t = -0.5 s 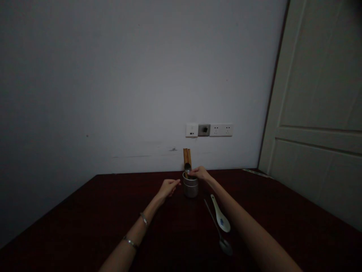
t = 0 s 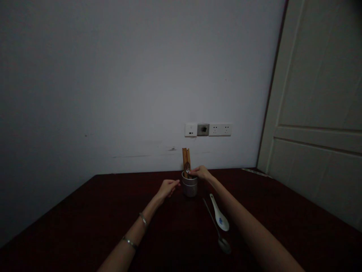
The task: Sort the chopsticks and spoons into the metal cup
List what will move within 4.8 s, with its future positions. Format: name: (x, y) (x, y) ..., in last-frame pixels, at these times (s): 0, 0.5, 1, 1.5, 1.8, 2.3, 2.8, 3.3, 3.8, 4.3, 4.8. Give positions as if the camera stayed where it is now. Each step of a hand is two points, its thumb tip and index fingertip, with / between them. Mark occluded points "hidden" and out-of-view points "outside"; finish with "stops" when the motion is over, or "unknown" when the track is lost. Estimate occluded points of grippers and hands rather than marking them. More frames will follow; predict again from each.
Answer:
long-handled metal spoon: (216, 228) (216, 228) (216, 228) (216, 228) (216, 228) (217, 226) (217, 225) (217, 225) (217, 224) (217, 212) (198, 175)
left hand: (180, 180)/(180, 187) (179, 179)/(179, 186) (175, 178)/(175, 183) (185, 175)/(185, 176) (209, 218)/(215, 217) (214, 229)/(217, 228) (214, 230)/(220, 230) (214, 231)/(221, 230) (216, 231)/(216, 229) (216, 216)/(220, 216) (200, 174)/(199, 174)

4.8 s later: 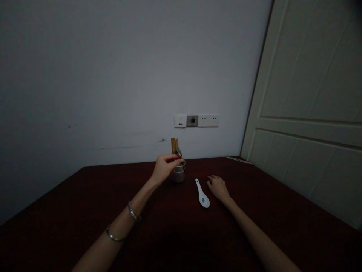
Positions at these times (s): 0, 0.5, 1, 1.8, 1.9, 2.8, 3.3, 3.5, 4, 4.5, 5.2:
long-handled metal spoon: (182, 161) (176, 162) (177, 165) (176, 162) (175, 162) (182, 145) (180, 156) (179, 158) stops
left hand: (183, 160)/(183, 160) (178, 160)/(176, 160) (179, 163)/(178, 163) (177, 160)/(176, 161) (176, 160)/(176, 160) (178, 164)/(168, 157) (180, 165)/(177, 159) stops
right hand: (209, 181)/(208, 178) (209, 181)/(208, 178) (208, 175)/(206, 173) (175, 164)/(173, 166) (176, 164)/(173, 164) (182, 142)/(182, 142) (180, 156)/(180, 156) (178, 159)/(179, 160) (179, 162)/(179, 163) stops

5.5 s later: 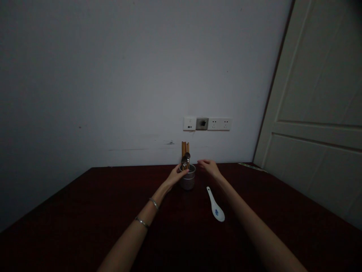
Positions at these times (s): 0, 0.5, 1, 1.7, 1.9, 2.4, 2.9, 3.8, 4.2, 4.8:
white ceramic soup spoon: (215, 207) (215, 207) (215, 207) (215, 207) (215, 207) (214, 206) (216, 207) (196, 186) (191, 181) (197, 166)
left hand: (189, 170)/(187, 163) (189, 169)/(187, 164) (181, 159)/(177, 156) (216, 190)/(211, 193) (211, 188)/(207, 191) (210, 186)/(209, 192) (214, 182)/(210, 191) (193, 163)/(189, 172) (187, 160)/(187, 166) (184, 158)/(184, 166)
right hand: (198, 162)/(196, 164) (200, 166)/(197, 168) (207, 167)/(204, 169) (228, 178)/(226, 178) (227, 179)/(225, 180) (227, 180)/(224, 180) (227, 180)/(224, 180) (212, 175)/(211, 180) (197, 195)/(199, 202) (208, 169)/(206, 171)

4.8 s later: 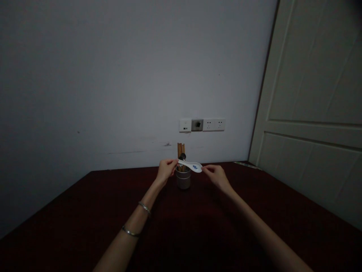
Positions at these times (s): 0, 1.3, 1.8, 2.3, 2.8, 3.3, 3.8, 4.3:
white ceramic soup spoon: (192, 165) (186, 156) (186, 165) (185, 168) stops
left hand: (179, 159)/(179, 166) (170, 165)/(172, 169) (170, 166)/(171, 171) (171, 169)/(172, 174) (187, 179)/(182, 168) stops
right hand: (202, 168)/(200, 170) (187, 146)/(187, 147) (186, 159)/(186, 160) (186, 163)/(186, 164) stops

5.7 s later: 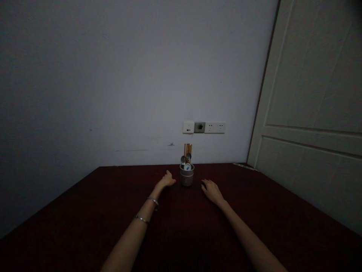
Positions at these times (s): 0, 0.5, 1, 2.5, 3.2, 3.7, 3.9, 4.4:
short metal spoon: (183, 161) (183, 161) (183, 161) (183, 161) (183, 160) (170, 153) (154, 153) (97, 164)
long-handled metal spoon: (188, 159) (188, 159) (188, 159) (188, 159) (188, 158) (174, 151) (160, 151) (106, 160)
white ceramic soup spoon: (188, 167) (188, 167) (188, 167) (188, 167) (188, 166) (174, 159) (159, 160) (102, 171)
metal cup: (187, 176) (187, 176) (187, 176) (187, 175) (187, 175) (174, 168) (158, 168) (102, 182)
bunch of wooden chopsticks: (188, 153) (188, 153) (188, 153) (188, 153) (187, 153) (174, 145) (159, 145) (106, 153)
left hand: (178, 179)/(170, 167) (168, 184)/(166, 180) (168, 186)/(167, 182) (193, 172)/(186, 164) (192, 171)/(185, 165) (179, 164)/(171, 159) (163, 164)/(156, 159) (109, 176)/(101, 170)

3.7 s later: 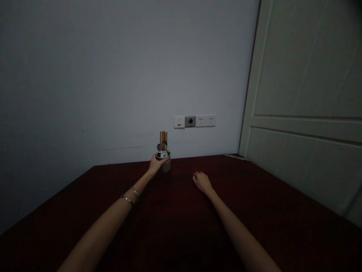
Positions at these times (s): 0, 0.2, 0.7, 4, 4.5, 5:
short metal spoon: (159, 149) (144, 149) (87, 163) (67, 180) stops
long-handled metal spoon: (165, 147) (150, 147) (95, 159) (73, 174) stops
white ceramic soup spoon: (163, 154) (148, 156) (92, 170) (70, 185) stops
metal cup: (164, 162) (149, 163) (92, 179) (72, 195) stops
bunch of wooden chopsticks: (163, 141) (149, 141) (95, 152) (72, 166) stops
left hand: (168, 158)/(162, 154) (152, 160)/(146, 155) (99, 174)/(91, 169) unknown
right hand: (194, 176)/(193, 176) (194, 177)/(193, 176) (194, 179)/(193, 176) (94, 160)/(92, 160) (78, 176)/(77, 177) (74, 180)/(77, 180)

